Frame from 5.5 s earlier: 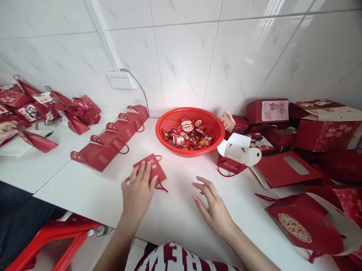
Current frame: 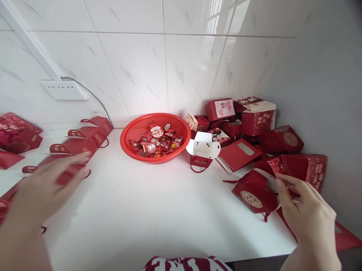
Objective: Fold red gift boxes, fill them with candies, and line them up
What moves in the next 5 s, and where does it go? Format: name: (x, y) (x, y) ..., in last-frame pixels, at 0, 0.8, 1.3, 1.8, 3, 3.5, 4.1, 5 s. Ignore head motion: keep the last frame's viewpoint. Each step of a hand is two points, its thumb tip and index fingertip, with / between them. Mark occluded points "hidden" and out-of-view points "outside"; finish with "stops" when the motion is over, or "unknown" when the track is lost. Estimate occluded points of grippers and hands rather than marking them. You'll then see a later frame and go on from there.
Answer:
red gift box with white interior: (202, 152) (203, 158) (171, 188) (178, 185) (173, 193) (171, 189) (174, 190) (180, 191)
right hand: (278, 181)/(277, 174) (211, 162)/(204, 163) (183, 210)/(176, 200) (189, 179)/(193, 181) (173, 174)/(173, 176) (170, 209)/(178, 205) (173, 161)/(172, 167) (162, 140)/(158, 143)

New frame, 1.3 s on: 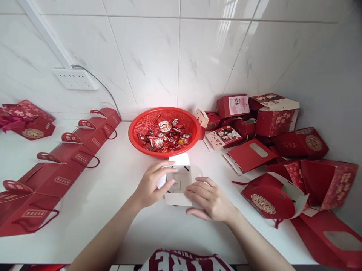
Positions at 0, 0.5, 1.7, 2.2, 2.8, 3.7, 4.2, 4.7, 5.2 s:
red gift box with white interior: (179, 184) (186, 182) (180, 189) (177, 185) (181, 186) (187, 187) stops
red candy with yellow lettering: hidden hidden hidden hidden hidden hidden hidden (169, 149) (174, 138)
left hand: (172, 179)/(178, 170) (176, 186)/(176, 174) (171, 181)/(172, 167) (171, 178)/(173, 169) (169, 173)/(175, 169) (168, 169)/(174, 169) stops
right hand: (191, 207)/(183, 196) (197, 177)/(201, 179) (181, 170)/(180, 172) (176, 204)/(184, 202) (184, 157)/(181, 163) (170, 134)/(165, 137) (170, 155)/(167, 156) (168, 149)/(162, 148) (170, 139)/(172, 136)

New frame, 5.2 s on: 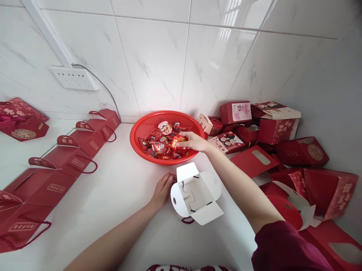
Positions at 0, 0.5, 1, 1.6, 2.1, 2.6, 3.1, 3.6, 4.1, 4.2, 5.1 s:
red gift box with white interior: (195, 195) (196, 195) (181, 188) stops
red candy with yellow lettering: (177, 142) (191, 143) (193, 167) (175, 193) stops
left hand: (174, 176)/(178, 182) (168, 183)/(166, 197) (162, 178)/(157, 192) (149, 141)/(147, 143) (169, 151)/(165, 145) (163, 140)/(161, 138) (161, 153)/(162, 152) unknown
right hand: (176, 145)/(177, 141) (195, 142)/(188, 137) (196, 169)/(193, 168) (202, 187)/(195, 184) (213, 175)/(206, 171) (213, 168)/(207, 165) (209, 168)/(204, 166) (210, 166)/(204, 164) (209, 167)/(204, 164) (209, 167)/(204, 164) (201, 152)/(200, 156)

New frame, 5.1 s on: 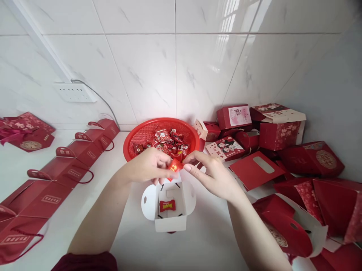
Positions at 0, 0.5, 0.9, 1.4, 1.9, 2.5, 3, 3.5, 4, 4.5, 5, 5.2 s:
shiny orange-red candy: (175, 166) (175, 178) (161, 156) hidden hidden hidden hidden hidden hidden hidden hidden hidden
yellow wrapped candy: hidden hidden hidden (150, 153) (152, 158) (174, 161) (176, 169) (176, 170) (177, 170) (178, 165) (166, 185) (168, 198)
left hand: (178, 176)/(170, 177) (175, 179)/(163, 185) (162, 160)/(151, 169) (147, 148)/(154, 147) (148, 158)/(153, 156) (178, 169)/(169, 165) (176, 175)/(169, 178) (176, 179)/(168, 180) (177, 178)/(173, 180) (175, 174)/(173, 177) (152, 160)/(153, 160) (144, 162)/(145, 161)
right hand: (185, 166)/(186, 170) (179, 173)/(182, 180) (183, 166)/(182, 166) (190, 161)/(189, 165) (194, 160)/(191, 165) (178, 162)/(180, 168) (177, 165)/(181, 169) (176, 169)/(182, 173) (177, 165)/(180, 171) (175, 168)/(179, 167) (174, 188)/(169, 185) (176, 189)/(173, 195)

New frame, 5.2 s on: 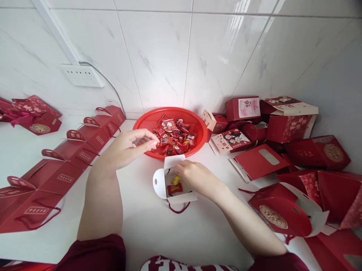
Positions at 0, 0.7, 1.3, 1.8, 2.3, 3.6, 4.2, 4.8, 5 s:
yellow wrapped candy: (176, 181) (183, 183) stops
red candy with gold print: hidden hidden hidden hidden hidden (173, 137) (182, 156) (173, 183) (173, 183)
left hand: (157, 143)/(157, 143) (156, 121)/(157, 121) (169, 141)/(165, 135) (172, 151)/(177, 140) unknown
right hand: (185, 172)/(181, 178) (204, 161)/(200, 166) (206, 155)/(205, 160) (208, 153)/(207, 159) (210, 152)/(209, 157) (206, 149)/(204, 154) (189, 152)/(187, 152) (197, 149)/(194, 151) (211, 162)/(204, 158)

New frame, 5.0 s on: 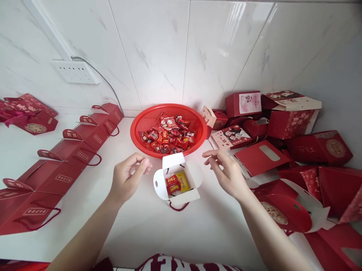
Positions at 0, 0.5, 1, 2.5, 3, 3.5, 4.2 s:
red gift box with white interior: (178, 181) (179, 187) (184, 191) (177, 183) (170, 181) (169, 182) (159, 179)
left hand: (147, 161)/(148, 166) (177, 213)/(162, 169) (171, 201)/(174, 190) (170, 200)/(176, 187) (168, 187)/(166, 166) (172, 186)/(170, 167) (166, 189)/(161, 167)
right hand: (211, 160)/(204, 156) (197, 189)/(203, 164) (196, 188)/(195, 176) (187, 198)/(182, 185) (181, 218)/(172, 205) (200, 197)/(191, 191) (200, 197)/(192, 192)

